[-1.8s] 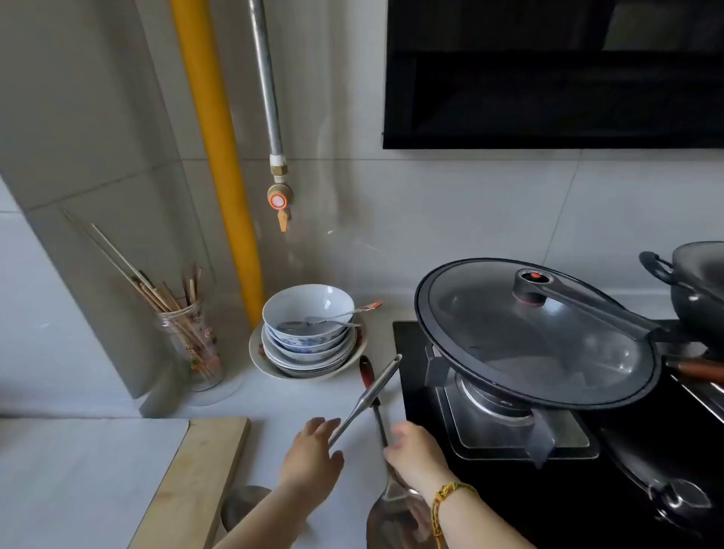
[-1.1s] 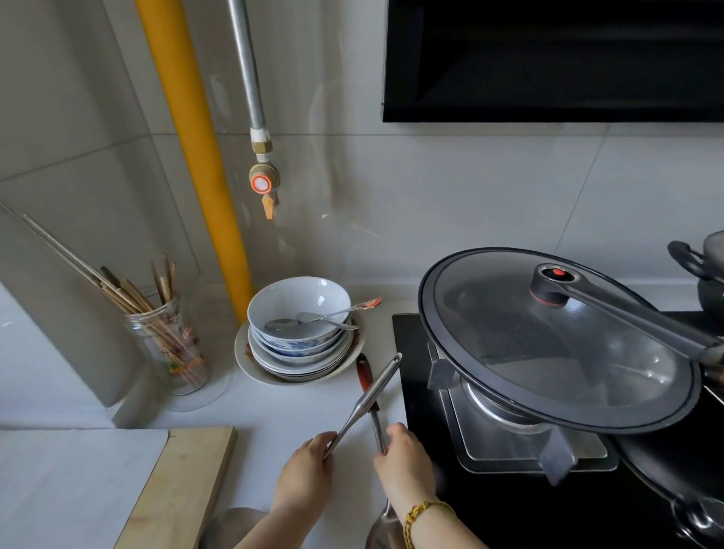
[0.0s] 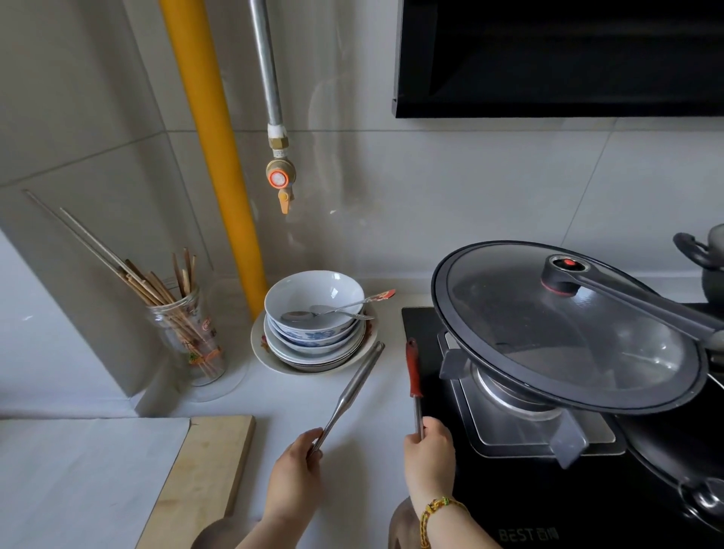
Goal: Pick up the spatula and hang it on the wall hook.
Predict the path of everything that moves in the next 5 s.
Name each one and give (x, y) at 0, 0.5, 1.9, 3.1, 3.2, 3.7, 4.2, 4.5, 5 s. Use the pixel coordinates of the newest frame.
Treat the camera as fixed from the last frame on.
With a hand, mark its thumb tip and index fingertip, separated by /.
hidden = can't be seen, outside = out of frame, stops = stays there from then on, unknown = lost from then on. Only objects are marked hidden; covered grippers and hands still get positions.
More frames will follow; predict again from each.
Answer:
metal spatula with dark red handle: (420, 435) (432, 438) (206, 334) outside outside outside outside outside outside
stainless steel ladle: (311, 451) (313, 455) (299, 471) stops
left hand: (311, 452)/(318, 429) (311, 454)/(319, 432) (190, 308)/(177, 317) outside outside outside outside outside outside
right hand: (418, 437)/(418, 425) (432, 441)/(430, 424) (175, 348)/(177, 312) outside outside outside outside outside outside

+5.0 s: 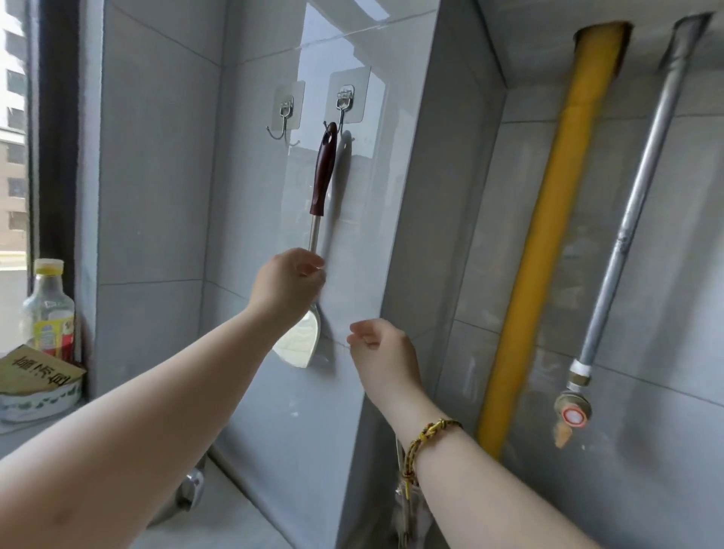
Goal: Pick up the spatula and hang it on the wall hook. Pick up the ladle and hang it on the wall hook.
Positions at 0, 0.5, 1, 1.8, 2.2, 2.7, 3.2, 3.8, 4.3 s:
stainless steel ladle: outside outside outside outside outside outside (378, 448) (237, 279) (238, 254)
left hand: (317, 269)/(323, 259) outside outside outside outside outside (374, 485)/(385, 490) (240, 298)/(242, 294) (239, 278)/(241, 275)
right hand: (355, 331)/(346, 321) outside outside outside outside outside (384, 384)/(388, 372) (242, 232)/(242, 224) (245, 210)/(241, 209)

